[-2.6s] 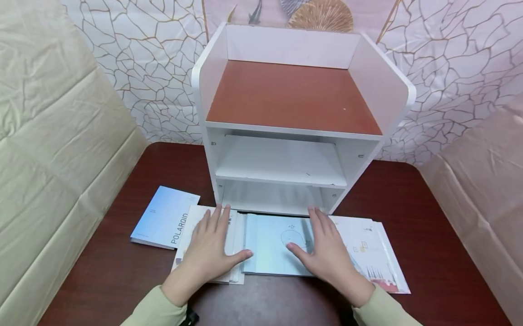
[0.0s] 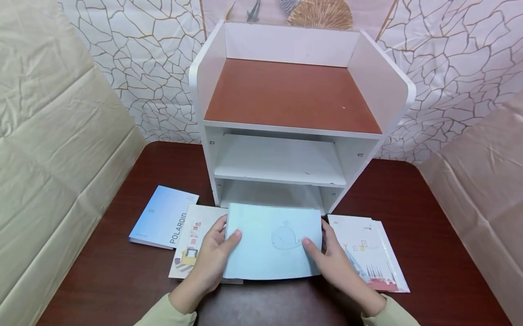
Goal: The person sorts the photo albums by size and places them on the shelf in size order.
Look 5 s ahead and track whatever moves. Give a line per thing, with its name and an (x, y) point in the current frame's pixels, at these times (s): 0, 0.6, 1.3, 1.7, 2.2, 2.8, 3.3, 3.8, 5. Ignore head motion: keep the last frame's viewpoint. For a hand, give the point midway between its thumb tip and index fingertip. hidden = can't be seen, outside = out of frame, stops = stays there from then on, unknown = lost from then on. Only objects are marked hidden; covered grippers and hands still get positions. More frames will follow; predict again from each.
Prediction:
light blue whale photo album: (274, 242) (280, 212) (291, 170) (289, 167) (293, 147) (301, 116) (299, 103) (298, 98) (297, 98)
left hand: (245, 220) (239, 198) (245, 190) (243, 186) (245, 172) (250, 130) (254, 114) (254, 108) (214, 213)
right hand: (315, 227) (326, 211) (346, 175) (339, 177) (348, 175) (365, 137) (360, 122) (359, 117) (277, 212)

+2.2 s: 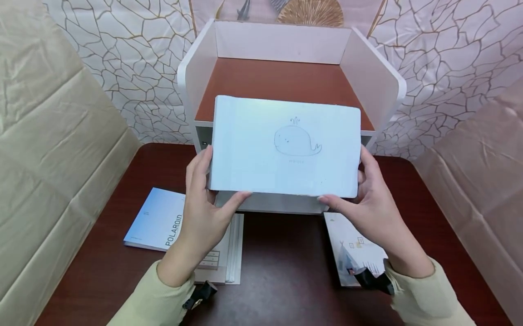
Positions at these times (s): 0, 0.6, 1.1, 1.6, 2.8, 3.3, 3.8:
light blue whale photo album: (285, 146) (293, 115) (291, 101) (290, 96) stops
left hand: (237, 171) (241, 129) (244, 113) (245, 107) (208, 213) (200, 221) (202, 225)
right hand: (340, 172) (356, 134) (351, 120) (351, 114) (272, 212) (259, 227) (254, 233)

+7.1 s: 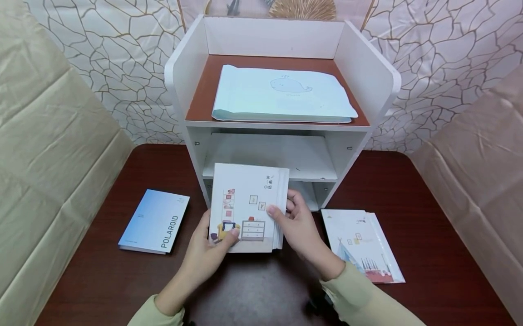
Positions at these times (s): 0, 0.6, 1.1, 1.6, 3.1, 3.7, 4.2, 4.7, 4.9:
white album with armchair and dresser illustration: (248, 207) (247, 199) (241, 185) (237, 177) (237, 149) stops
left hand: (236, 216) (235, 209) (228, 195) (226, 197) (228, 176) (234, 182) (277, 210) (313, 232) (325, 239)
right hand: (278, 199) (276, 200) (270, 211) (268, 202) (269, 184) (277, 193) (324, 215) (364, 225) (373, 226)

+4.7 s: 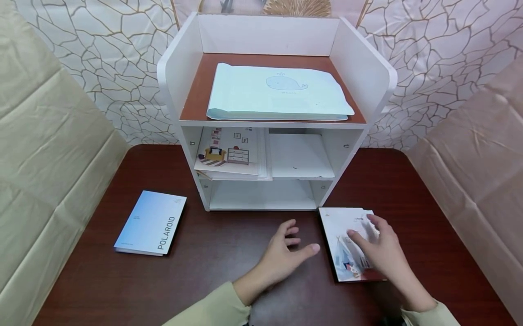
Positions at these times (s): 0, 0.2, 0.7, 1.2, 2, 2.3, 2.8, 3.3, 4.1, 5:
white album with tent illustration: (358, 243) (358, 243) (357, 243) (348, 244) (345, 248) (345, 248) (336, 245) (325, 233) (300, 214) (298, 186)
left hand: (311, 231) (323, 237) (335, 247) (333, 250) (326, 251) (325, 250) (315, 246) (309, 242) (297, 223) (291, 208)
right hand: (362, 222) (371, 224) (375, 227) (371, 229) (369, 230) (368, 228) (363, 220) (352, 210) (326, 198) (327, 192)

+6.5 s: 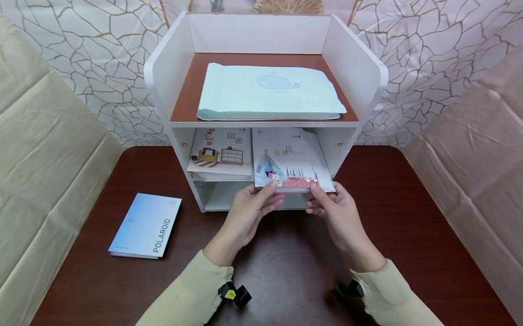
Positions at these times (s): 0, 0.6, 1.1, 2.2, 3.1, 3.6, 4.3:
small blue Polaroid album: (145, 225) (145, 225) (145, 225) (145, 225) (150, 224) (156, 226) (160, 232)
left hand: (281, 184) (279, 177) (279, 177) (217, 214) (148, 212) (153, 220) (154, 221)
right hand: (319, 185) (316, 178) (316, 178) (252, 216) (191, 224) (186, 225) (188, 229)

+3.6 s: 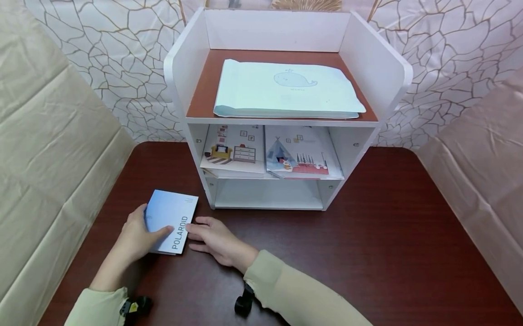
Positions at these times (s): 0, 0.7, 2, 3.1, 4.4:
small blue Polaroid album: (168, 222) (171, 228) (231, 239) (243, 202) (241, 189)
left hand: (164, 215) (165, 217) (214, 235) (226, 209) (230, 201)
right hand: (197, 221) (198, 225) (252, 235) (259, 222) (260, 209)

